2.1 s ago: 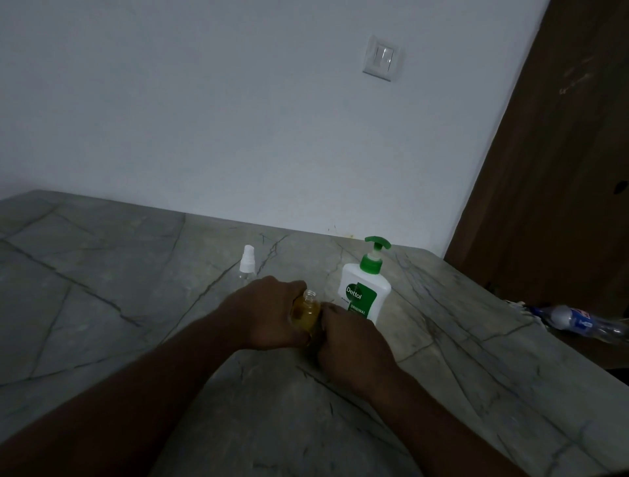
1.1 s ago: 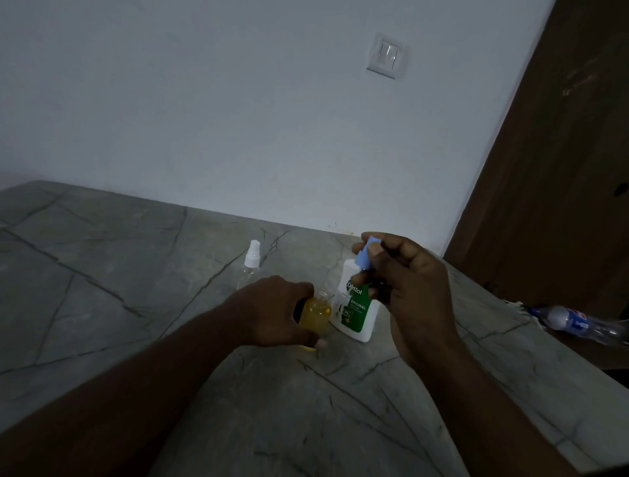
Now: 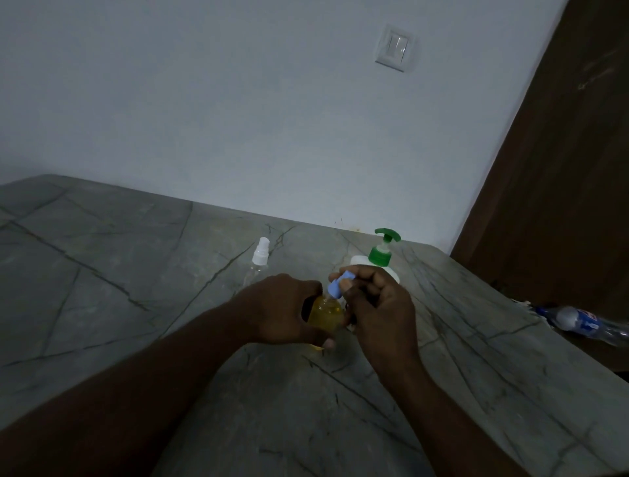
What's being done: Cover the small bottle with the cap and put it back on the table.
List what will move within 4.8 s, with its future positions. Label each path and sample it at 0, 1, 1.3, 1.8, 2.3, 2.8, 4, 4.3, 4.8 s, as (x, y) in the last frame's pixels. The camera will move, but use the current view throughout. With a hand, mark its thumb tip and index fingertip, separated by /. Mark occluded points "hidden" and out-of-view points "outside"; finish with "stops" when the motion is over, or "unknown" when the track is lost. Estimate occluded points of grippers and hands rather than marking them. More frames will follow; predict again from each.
left hand: (335, 338)/(324, 308) (343, 336)/(333, 302) (340, 335)/(333, 299) (344, 339)/(335, 299) (338, 338)/(331, 301) (337, 337)/(334, 307) (340, 335)/(327, 307) (341, 335)/(321, 308) (271, 313)/(241, 316)
right hand: (349, 280)/(345, 272) (355, 292)/(362, 276) (350, 297)/(356, 275) (368, 292)/(369, 284) (339, 294)/(347, 275) (334, 300)/(343, 278) (337, 299)/(343, 277) (331, 302)/(344, 275) (327, 312)/(340, 286)

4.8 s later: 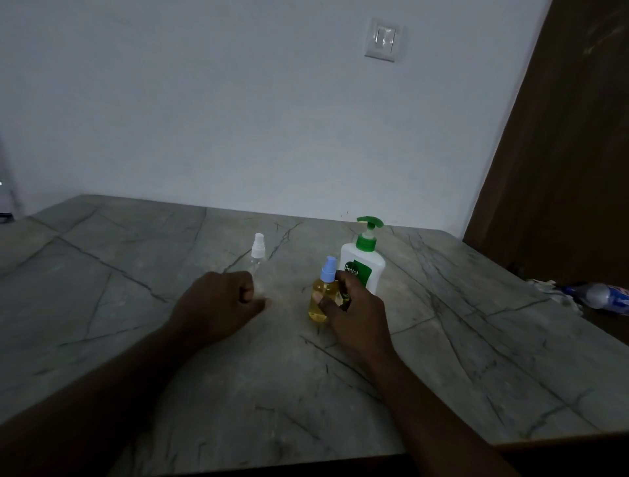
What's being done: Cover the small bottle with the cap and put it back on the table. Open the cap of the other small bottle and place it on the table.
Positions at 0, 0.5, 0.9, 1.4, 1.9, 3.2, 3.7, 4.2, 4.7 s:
small bottle of yellow liquid: (322, 300) (310, 295) (265, 265) stops
blue spray cap: (328, 269) (316, 264) (268, 238) stops
small clear bottle: (257, 275) (256, 272) (239, 274) (291, 291) (317, 305) (324, 298) (330, 297) (312, 290) (305, 277)
white spray cap with tube: (258, 246) (261, 247) (242, 250) (301, 268) (352, 294) (354, 283) (371, 271) (383, 267) (378, 273)
left hand: (269, 299)/(243, 302) (271, 278)/(254, 261) (251, 279)/(247, 267) (300, 303)/(292, 288) (330, 315)/(331, 295) (331, 306)/(330, 287) (332, 307)/(330, 288) (323, 302)/(314, 287) (319, 287)/(309, 277)
right hand: (318, 295)/(330, 271) (304, 293)/(316, 272) (263, 266)/(272, 245) (318, 302)/(319, 289) (330, 290)/(343, 295) (347, 289)/(352, 277) (363, 276)/(371, 258) (375, 265)/(383, 264) (369, 272)/(376, 265)

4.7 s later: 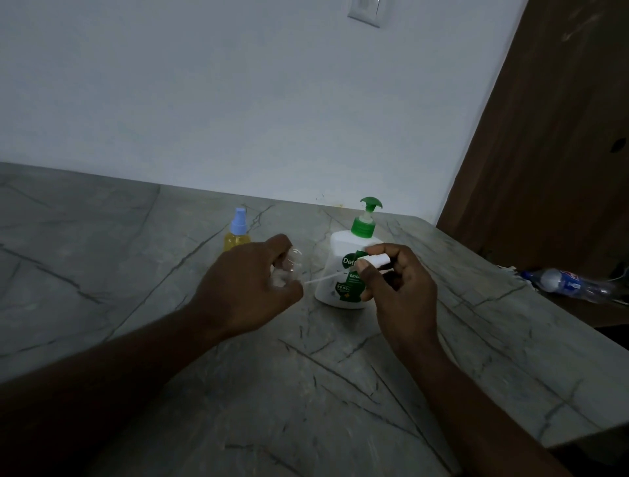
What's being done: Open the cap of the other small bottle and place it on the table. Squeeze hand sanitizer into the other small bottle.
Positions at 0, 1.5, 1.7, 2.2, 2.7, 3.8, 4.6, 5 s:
small clear bottle: (286, 268) (291, 284) (282, 276) (277, 278) (326, 251) (348, 221) (331, 225) (332, 226)
white spray cap with tube: (374, 263) (292, 230) (294, 246) (301, 278) stops
left hand: (304, 280)/(292, 267) (315, 304)/(301, 303) (310, 301)/(292, 294) (306, 312)/(288, 271) (355, 264)/(330, 228) (349, 231)/(353, 222) (326, 219)/(326, 217) (325, 226)/(332, 230)
right hand: (362, 261)/(370, 253) (318, 287)/(322, 274) (313, 292)/(315, 288) (333, 297)/(335, 299) (406, 207)/(412, 218) (335, 179)/(338, 195) (331, 193)/(335, 210) (334, 201)/(333, 209)

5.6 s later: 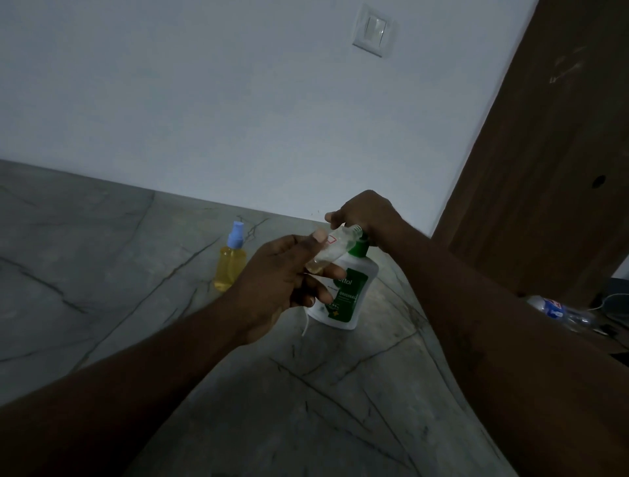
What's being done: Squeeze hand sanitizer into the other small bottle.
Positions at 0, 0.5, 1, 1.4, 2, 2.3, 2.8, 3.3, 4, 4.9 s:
left hand: (322, 233)/(331, 250) (319, 240)/(334, 255) (314, 232)/(338, 250) (318, 232)/(338, 250) (330, 245)/(338, 255) (329, 246)/(336, 256) (331, 248)/(331, 251) (341, 257)/(335, 256) (348, 261)/(338, 260) (342, 273)/(331, 256)
right hand: (329, 221)/(338, 227) (335, 218)/(338, 222) (342, 198)/(337, 203) (334, 205)/(341, 216) (333, 210)/(340, 220) (333, 211)/(340, 220) (335, 206)/(339, 215) (335, 210)/(339, 219) (335, 208)/(339, 217) (333, 205)/(337, 220)

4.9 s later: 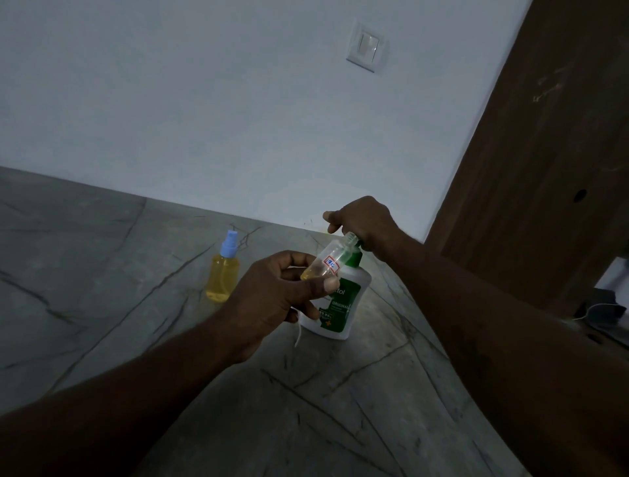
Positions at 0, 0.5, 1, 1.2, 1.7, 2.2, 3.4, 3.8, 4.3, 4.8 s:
left hand: (337, 283)/(325, 266) (333, 281)/(316, 263) (314, 252)/(340, 275) (310, 248)/(341, 281) (310, 251)/(339, 276) (312, 250)/(340, 274) (324, 265)/(333, 277) (325, 261)/(333, 272) stops

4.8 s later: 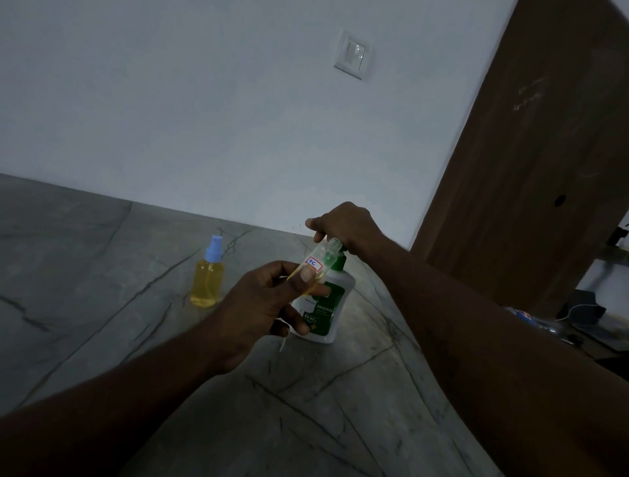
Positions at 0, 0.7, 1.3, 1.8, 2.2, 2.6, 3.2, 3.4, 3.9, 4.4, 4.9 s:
left hand: (311, 269)/(317, 276) (311, 271)/(318, 275) (309, 269)/(317, 276) (320, 283)/(316, 272) (320, 282)/(311, 270) stops

